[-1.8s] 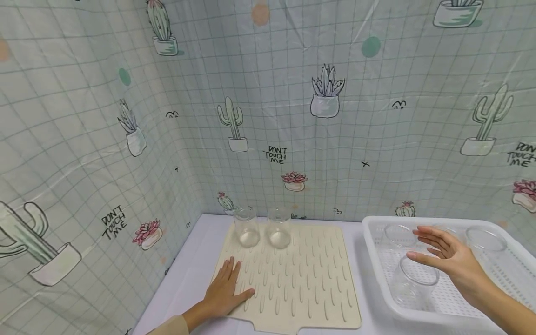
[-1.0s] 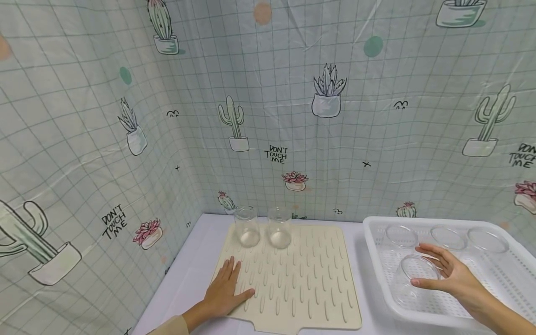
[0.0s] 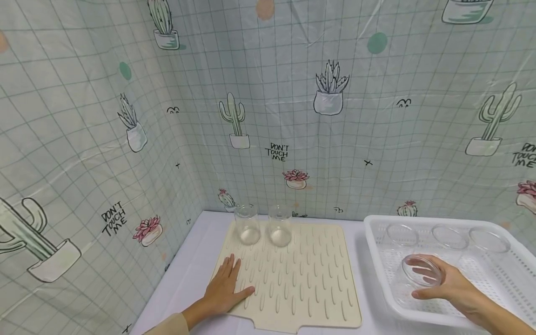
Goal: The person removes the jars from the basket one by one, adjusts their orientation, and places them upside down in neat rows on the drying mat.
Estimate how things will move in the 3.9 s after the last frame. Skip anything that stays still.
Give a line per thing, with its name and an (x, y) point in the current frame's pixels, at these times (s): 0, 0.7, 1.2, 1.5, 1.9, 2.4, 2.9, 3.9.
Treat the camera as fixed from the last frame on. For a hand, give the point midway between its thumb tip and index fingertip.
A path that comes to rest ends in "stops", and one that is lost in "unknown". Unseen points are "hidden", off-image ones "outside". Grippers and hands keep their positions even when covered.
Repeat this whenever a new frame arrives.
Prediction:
clear glass jar: (415, 281) (424, 273) (429, 263) (426, 254) (416, 241) (392, 229) (364, 217) (338, 208)
right hand: (412, 272) (420, 260) (423, 248) (419, 239) (407, 229) (381, 217) (354, 212) (333, 209)

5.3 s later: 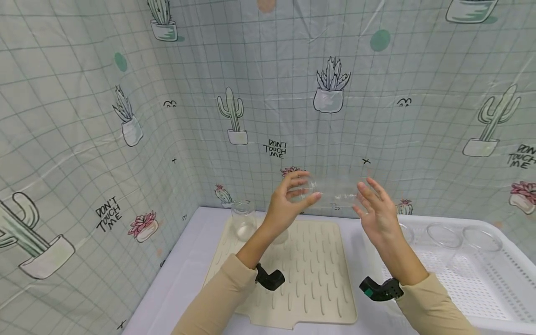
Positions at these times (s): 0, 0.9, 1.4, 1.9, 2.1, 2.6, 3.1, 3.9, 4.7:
clear glass jar: (332, 193) (335, 194) (334, 194) (334, 190) (334, 189) (332, 195) (333, 202) (323, 224) (313, 226)
left hand: (315, 185) (315, 185) (314, 183) (309, 180) (302, 182) (271, 195) (247, 213) (247, 254) unknown
right hand: (365, 181) (355, 188) (356, 186) (355, 184) (354, 183) (350, 185) (348, 192) (330, 206) (315, 211)

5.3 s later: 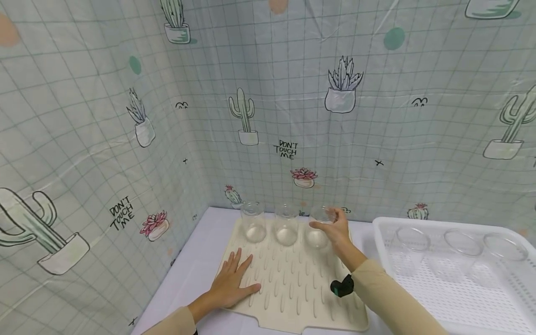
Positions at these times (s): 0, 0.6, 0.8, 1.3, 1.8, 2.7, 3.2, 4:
right hand: (321, 215) (318, 213) (319, 210) (329, 196) (364, 183) (466, 188) (500, 211) (498, 236)

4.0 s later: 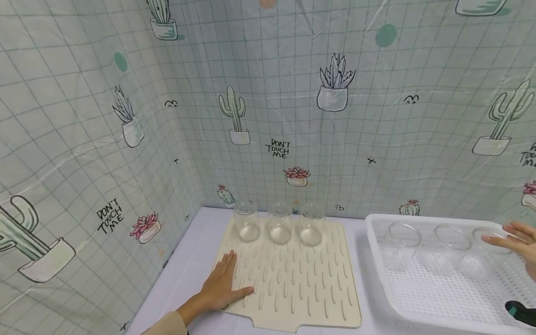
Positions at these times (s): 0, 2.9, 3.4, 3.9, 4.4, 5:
clear glass jar: (482, 252) hidden hidden hidden (447, 210) (387, 213)

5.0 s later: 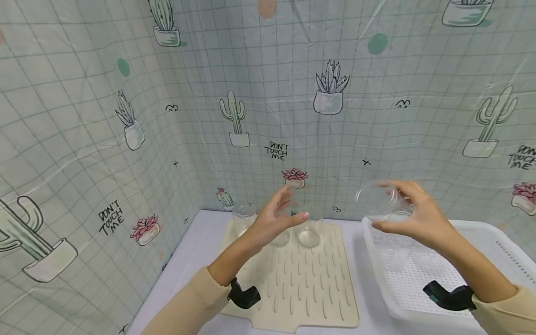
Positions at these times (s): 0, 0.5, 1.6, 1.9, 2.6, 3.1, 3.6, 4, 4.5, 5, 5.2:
clear glass jar: (381, 210) (360, 203) (339, 202) (337, 202) (332, 202) (330, 198) (326, 199) (322, 199) (316, 199) (304, 206) (295, 209)
left hand: (300, 197) (329, 192) (332, 198) (329, 200) (316, 193) (312, 189) (306, 191) (301, 189) (282, 197) (257, 218) (247, 233)
right hand: (375, 204) (356, 204) (335, 208) (330, 210) (354, 188) (351, 196) (344, 197) (337, 195) (332, 192) (321, 193) (312, 196)

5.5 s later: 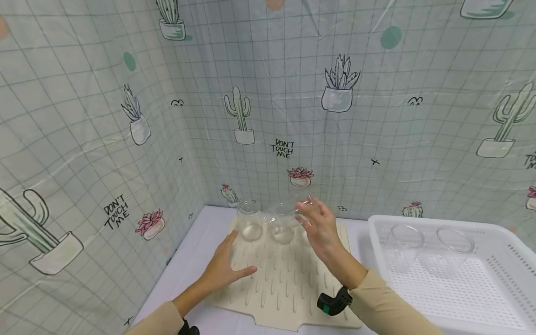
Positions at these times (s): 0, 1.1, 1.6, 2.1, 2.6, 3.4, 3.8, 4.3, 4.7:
clear glass jar: (289, 216) (255, 244) (249, 246) (245, 248) stops
left hand: (248, 246) (243, 268) (243, 267) unknown
right hand: (307, 200) (258, 230) (249, 234) (243, 235) (242, 237) (264, 216) (290, 205) (319, 207) (355, 206)

